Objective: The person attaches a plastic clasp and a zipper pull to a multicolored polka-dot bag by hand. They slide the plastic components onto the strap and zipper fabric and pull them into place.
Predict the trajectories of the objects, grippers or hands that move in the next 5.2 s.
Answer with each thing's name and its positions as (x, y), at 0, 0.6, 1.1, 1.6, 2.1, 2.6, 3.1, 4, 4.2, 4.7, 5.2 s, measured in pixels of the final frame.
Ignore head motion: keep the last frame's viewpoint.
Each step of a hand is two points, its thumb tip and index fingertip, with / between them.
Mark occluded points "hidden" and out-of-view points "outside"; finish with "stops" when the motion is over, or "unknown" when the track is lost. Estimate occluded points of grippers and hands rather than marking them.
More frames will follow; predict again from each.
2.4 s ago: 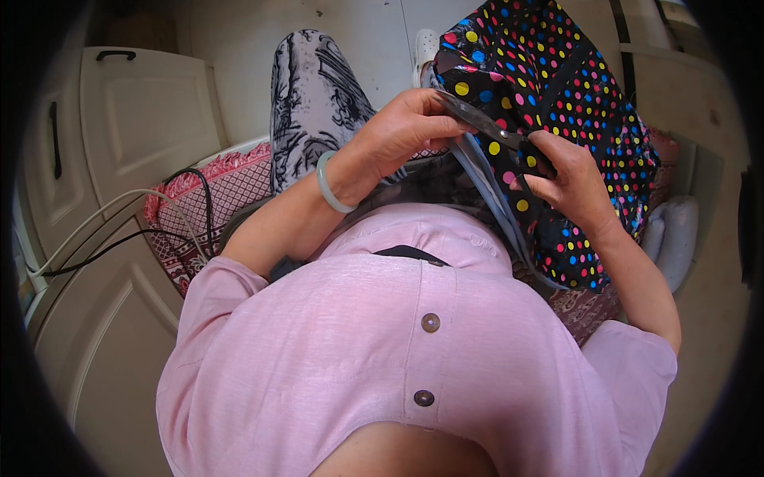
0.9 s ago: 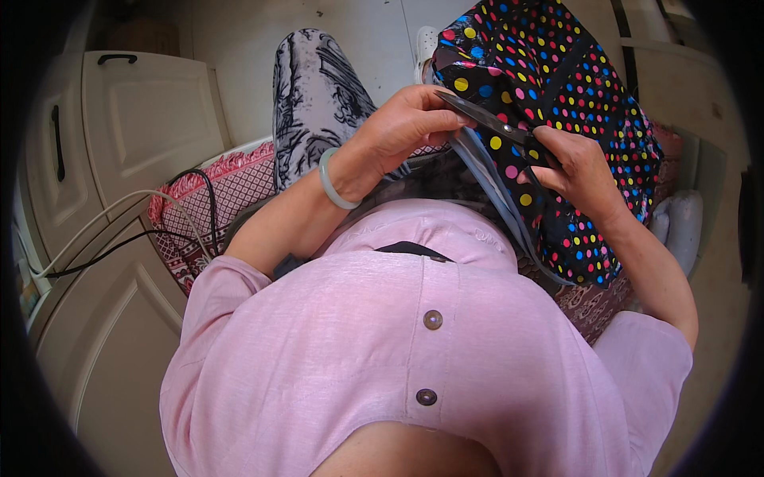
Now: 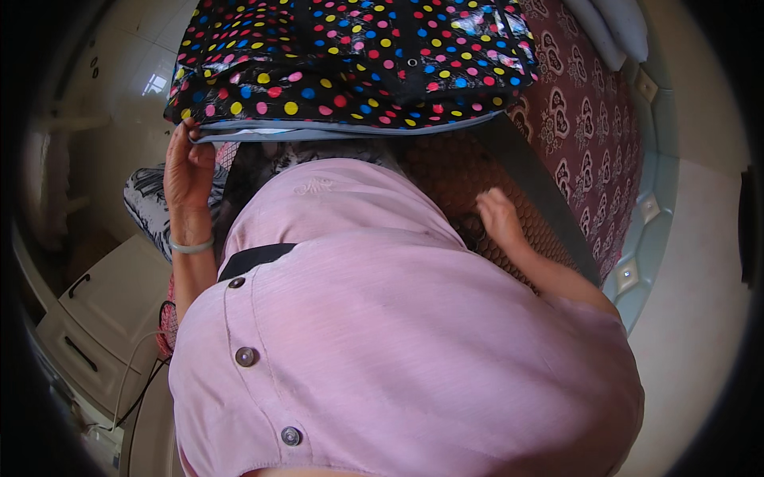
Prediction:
black polka-dot bag with gray zipper: (356, 62) (355, 67) (327, 40) (293, 46) (257, 51) (230, 57) (226, 62) (230, 59) (233, 55) (226, 60) (228, 59)
small black zipper slider: hidden hidden (339, 103) (263, 117) (236, 118) (215, 133) (213, 144) (213, 138) stops
left hand: (180, 130)/(189, 121) (182, 137)/(194, 126) (192, 138)/(202, 130) (191, 143)/(200, 138) (192, 143)/(201, 137) (197, 148)/(208, 141) (200, 149)/(211, 142) (206, 142)/(215, 138) stops
right hand: (481, 204)/(482, 197) (475, 148)/(477, 150) (352, 93)/(338, 91) (267, 105)/(262, 105) (243, 110)/(229, 111) (220, 130)/(213, 123) (217, 143)/(214, 134) (216, 136)/(218, 134) (208, 134)/(218, 139) (216, 133)/(219, 136) (215, 137)/(219, 140)

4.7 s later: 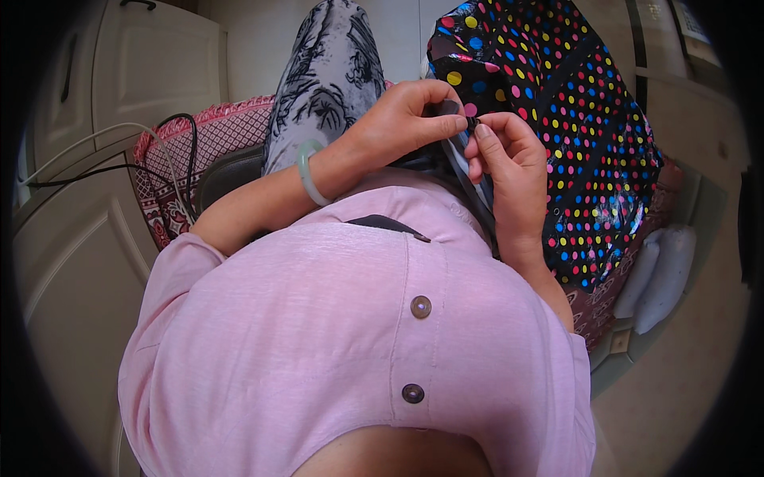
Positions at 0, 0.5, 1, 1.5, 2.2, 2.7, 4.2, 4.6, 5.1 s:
left hand: (470, 123)/(462, 121) (470, 126)/(467, 120) (463, 118)/(465, 122) (462, 114)/(464, 121) (458, 108)/(463, 114) (457, 102)/(462, 114) (456, 113)/(459, 111) stops
right hand: (481, 126)/(475, 126) (479, 128)/(473, 131) (477, 126)/(473, 114) (471, 126)/(469, 112) (479, 116)/(476, 112) (480, 111)/(475, 110) (474, 113)/(477, 109) (469, 113)/(471, 110) (464, 116)/(468, 110)

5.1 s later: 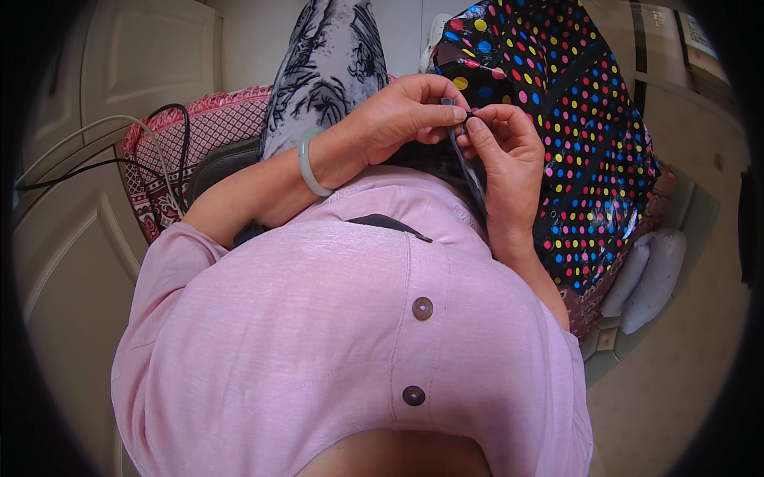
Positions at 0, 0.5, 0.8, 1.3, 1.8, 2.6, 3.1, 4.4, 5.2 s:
black polka-dot bag with gray zipper: (563, 125) (563, 122) (565, 121) (564, 120) (562, 117) (560, 115) (561, 115) (559, 113) (561, 109)
right hand: (472, 120)/(476, 114) (473, 120)/(475, 115) (490, 113)/(486, 110) (486, 113)/(484, 106) (477, 116)/(478, 104) (483, 110)/(482, 103) (480, 115)/(475, 104) (471, 111)/(469, 101) (480, 104)/(478, 98)

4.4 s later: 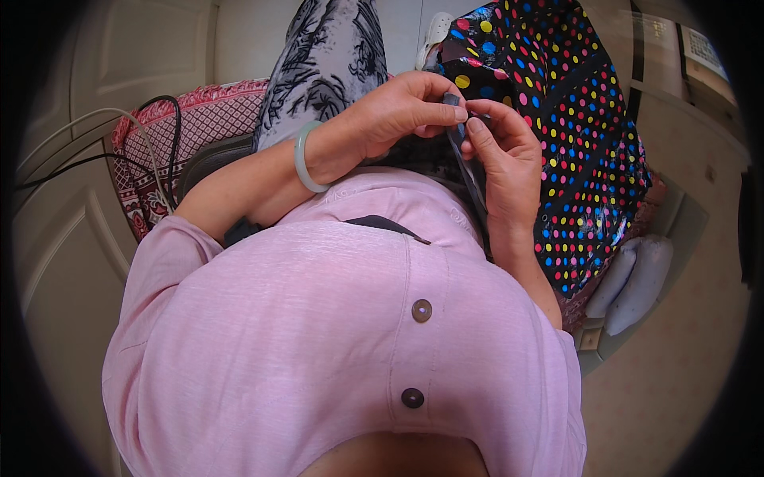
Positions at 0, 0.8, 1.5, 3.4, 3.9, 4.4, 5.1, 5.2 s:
black polka-dot bag with gray zipper: (561, 126) (563, 122) (560, 115) stops
right hand: (474, 118)/(472, 107) (483, 112)/(480, 105) (488, 99)/(482, 98) unknown

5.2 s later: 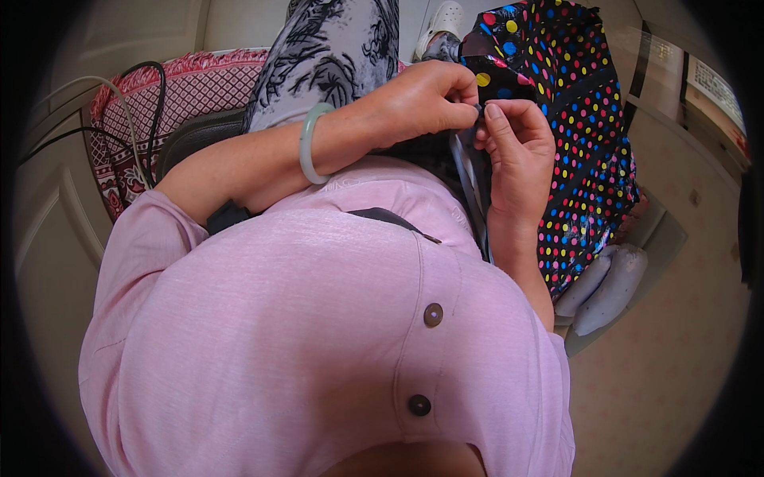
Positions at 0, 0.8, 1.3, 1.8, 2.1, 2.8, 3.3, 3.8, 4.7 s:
black polka-dot bag with gray zipper: (568, 129) (568, 127) (569, 127) (587, 170) (591, 199) (586, 286) (576, 245) (555, 217) (549, 212)
small black zipper slider: (481, 113) (485, 107) (476, 115) (477, 136) (475, 174) (504, 293) (496, 232) (422, 209) (425, 190)
left hand: (475, 117)/(467, 116) (485, 100)/(479, 110) (481, 94)/(476, 101) (480, 136)/(482, 122) (473, 174)/(472, 159) (510, 293)/(520, 271) (491, 240)/(508, 208) (429, 226)/(440, 192) (418, 197)/(423, 184)
right hand: (493, 105)/(493, 107) (497, 105)/(494, 108) (481, 115)/(483, 115) (488, 135)/(487, 133) (517, 163)/(519, 155) (544, 201)/(555, 190) (491, 187)/(484, 156) (457, 197)/(454, 155) (460, 182)/(451, 175)

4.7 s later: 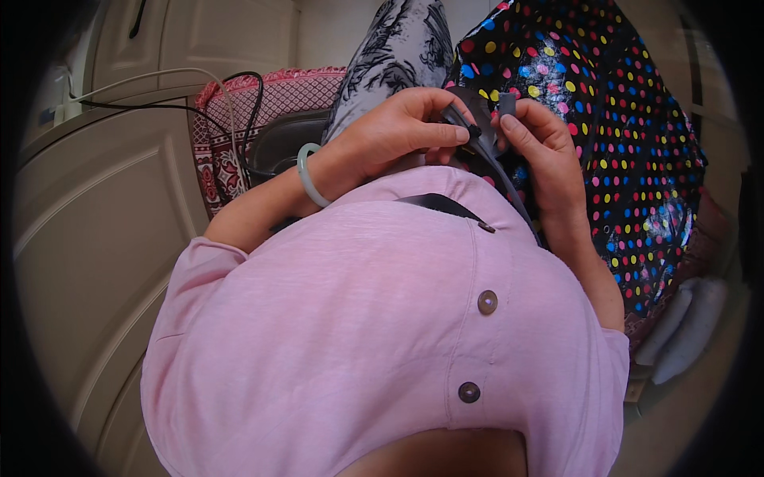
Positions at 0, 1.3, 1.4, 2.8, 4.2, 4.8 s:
black polka-dot bag with gray zipper: (591, 131) (584, 123) (584, 124) (586, 121) (584, 112) (586, 113)
small black zipper slider: (474, 131) (483, 129) (483, 130) (491, 129) (482, 135) (480, 121)
left hand: (468, 134)/(472, 129) (479, 131)/(483, 128) (479, 132)/(483, 127) (483, 135)/(485, 131) (474, 111)/(481, 115) (465, 106)/(478, 111)
right hand: (503, 121)/(496, 120) (504, 136)/(506, 138) (504, 136)/(506, 139) (500, 136)/(506, 140) (497, 144)/(502, 136) (490, 127)/(492, 125)

